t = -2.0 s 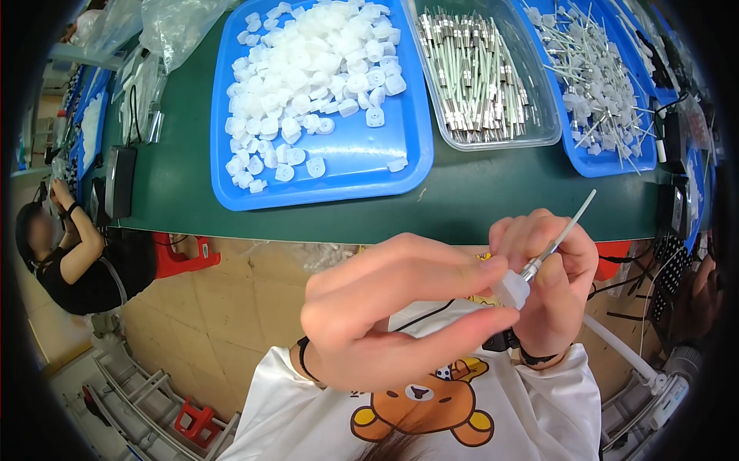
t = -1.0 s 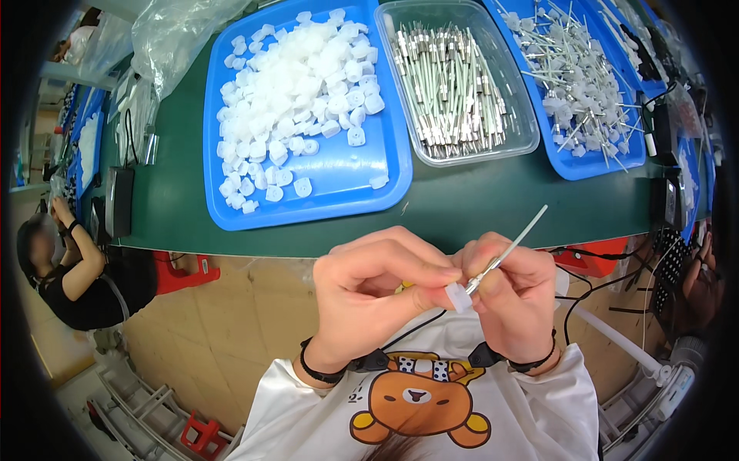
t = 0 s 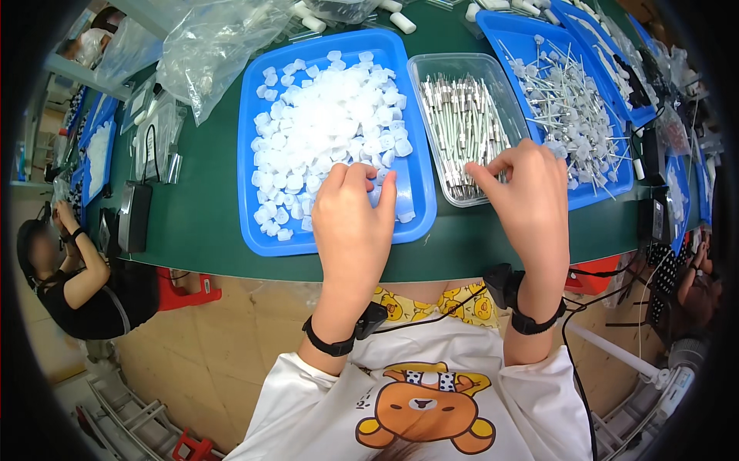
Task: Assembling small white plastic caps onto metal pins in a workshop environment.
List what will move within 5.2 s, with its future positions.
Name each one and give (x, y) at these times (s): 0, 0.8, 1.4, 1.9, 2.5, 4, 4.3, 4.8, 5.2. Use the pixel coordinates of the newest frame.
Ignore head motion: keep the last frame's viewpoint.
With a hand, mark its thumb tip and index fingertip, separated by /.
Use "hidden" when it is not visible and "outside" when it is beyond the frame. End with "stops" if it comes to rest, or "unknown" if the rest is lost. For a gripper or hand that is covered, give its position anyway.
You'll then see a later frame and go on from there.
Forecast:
metal pin with pale green stem: hidden (573, 293) (557, 348) (527, 365) (534, 342) (558, 328) (560, 336) (553, 333) (552, 326)
small white plastic cap: hidden (444, 296) (477, 331) (468, 315) (467, 306) (432, 280) (442, 302) (446, 304) (456, 311)
left hand: (388, 180)/(370, 177) (422, 313)/(436, 268) (456, 335)/(492, 305) (445, 300)/(476, 301) (445, 292)/(472, 294) (433, 274)/(453, 278) (481, 333)/(487, 314) (485, 326)/(484, 319) (492, 329)/(501, 318)
right hand: (486, 172)/(504, 179) (513, 322)/(541, 281) (497, 350)/(526, 331) (485, 350)/(507, 338) (492, 335)/(510, 311) (501, 336)/(535, 313) (504, 346)/(533, 326) (500, 342)/(535, 322) (504, 334)/(545, 321)

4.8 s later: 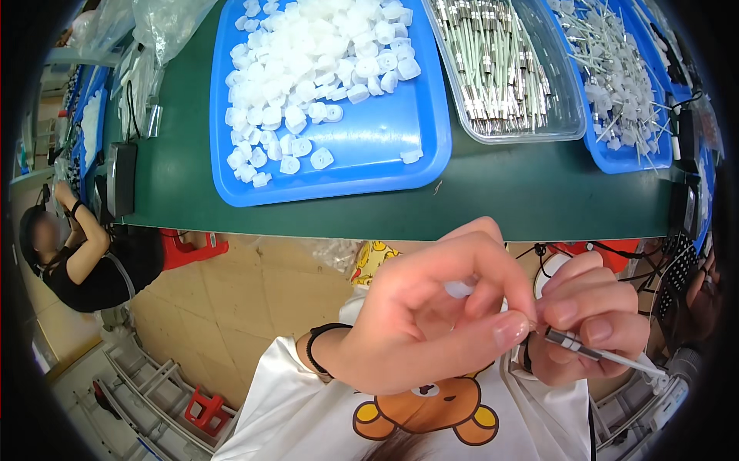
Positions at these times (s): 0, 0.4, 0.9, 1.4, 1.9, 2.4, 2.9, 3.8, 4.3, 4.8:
metal pin with pale green stem: (600, 354) (603, 346) (602, 336) (595, 331) (595, 312) (588, 316) (582, 318) (588, 339) (591, 336) (583, 351)
small white plastic cap: (458, 288) (473, 302) (463, 296) (464, 296) (463, 292) (450, 295) (447, 301) (486, 317) (498, 325) (501, 325)
left hand: (511, 332)/(510, 316) (521, 337)/(536, 323) (508, 340)/(517, 319) (511, 355)/(513, 326) (511, 348)/(514, 316) (502, 346)/(505, 315) (487, 339)/(507, 299) (475, 332)/(471, 287) (478, 353)/(501, 287) (480, 340)/(505, 296)
right hand: (526, 348)/(580, 334) (536, 346)/(592, 332) (535, 342)/(596, 324) (546, 350)/(586, 315) (552, 336)/(590, 297) (542, 336)/(583, 301) (545, 351)/(581, 300) (530, 357)/(576, 329) (517, 362)/(572, 327) (509, 368)/(559, 338)

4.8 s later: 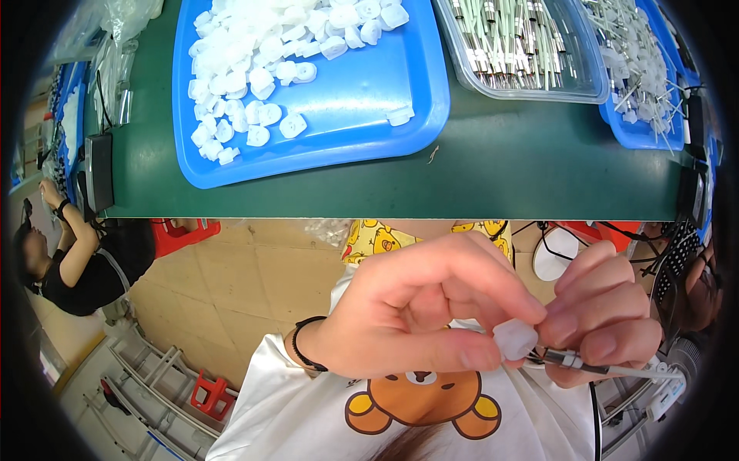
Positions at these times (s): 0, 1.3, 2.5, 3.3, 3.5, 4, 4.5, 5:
metal pin with pale green stem: (607, 370) (584, 382) (577, 357) (594, 249) (572, 232) (548, 230) (564, 221) hidden
small white plastic cap: (515, 339) (509, 338) (495, 326) (525, 279) (520, 284) (516, 288) (505, 254) hidden
left hand: (488, 361)/(519, 298) (480, 354)/(512, 307) (476, 325)/(497, 298) (520, 336)/(496, 221) (503, 316)/(498, 253) (497, 284)/(498, 252) (493, 246)/(488, 223) (420, 171)/(413, 136)
right hand: (518, 382)/(583, 354) (511, 379)/(561, 363) (499, 354)/(548, 343) (541, 281)/(550, 245) (541, 268)/(534, 238) (541, 262)/(515, 247) (520, 255)/(511, 235) unknown

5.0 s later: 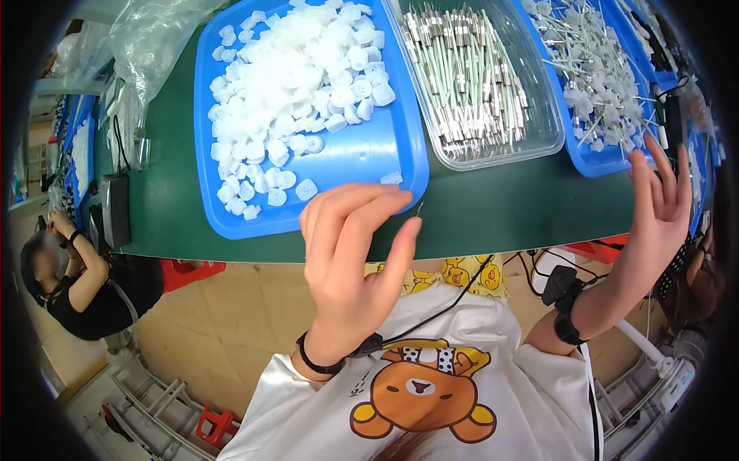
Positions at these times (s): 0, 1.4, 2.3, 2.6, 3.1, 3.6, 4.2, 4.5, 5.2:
metal pin with pale green stem: hidden hidden (589, 217) (591, 223) (577, 265) (558, 283) (559, 298) (552, 296) (631, 243)
small white plastic cap: hidden hidden (328, 138) (328, 153) (432, 255) (441, 271) (437, 273) (438, 268) hidden
clear plastic tub of pins: (473, 81) (493, 157) stops
left hand: (407, 223)/(399, 200) (315, 173)/(305, 156) (331, 155)/(323, 139) (328, 164)/(316, 149) (474, 302)/(462, 225) (510, 300)/(504, 264) (502, 291)/(491, 273) (492, 282)/(478, 264) (401, 236)/(436, 187)
right hand: (645, 153)/(673, 144) (519, 178)/(534, 132) (593, 265)/(587, 239) (654, 252)/(627, 209) (619, 269)/(599, 220) (534, 338)/(565, 235) (496, 314)/(538, 295) (486, 297)/(525, 281) (615, 231)/(614, 219)

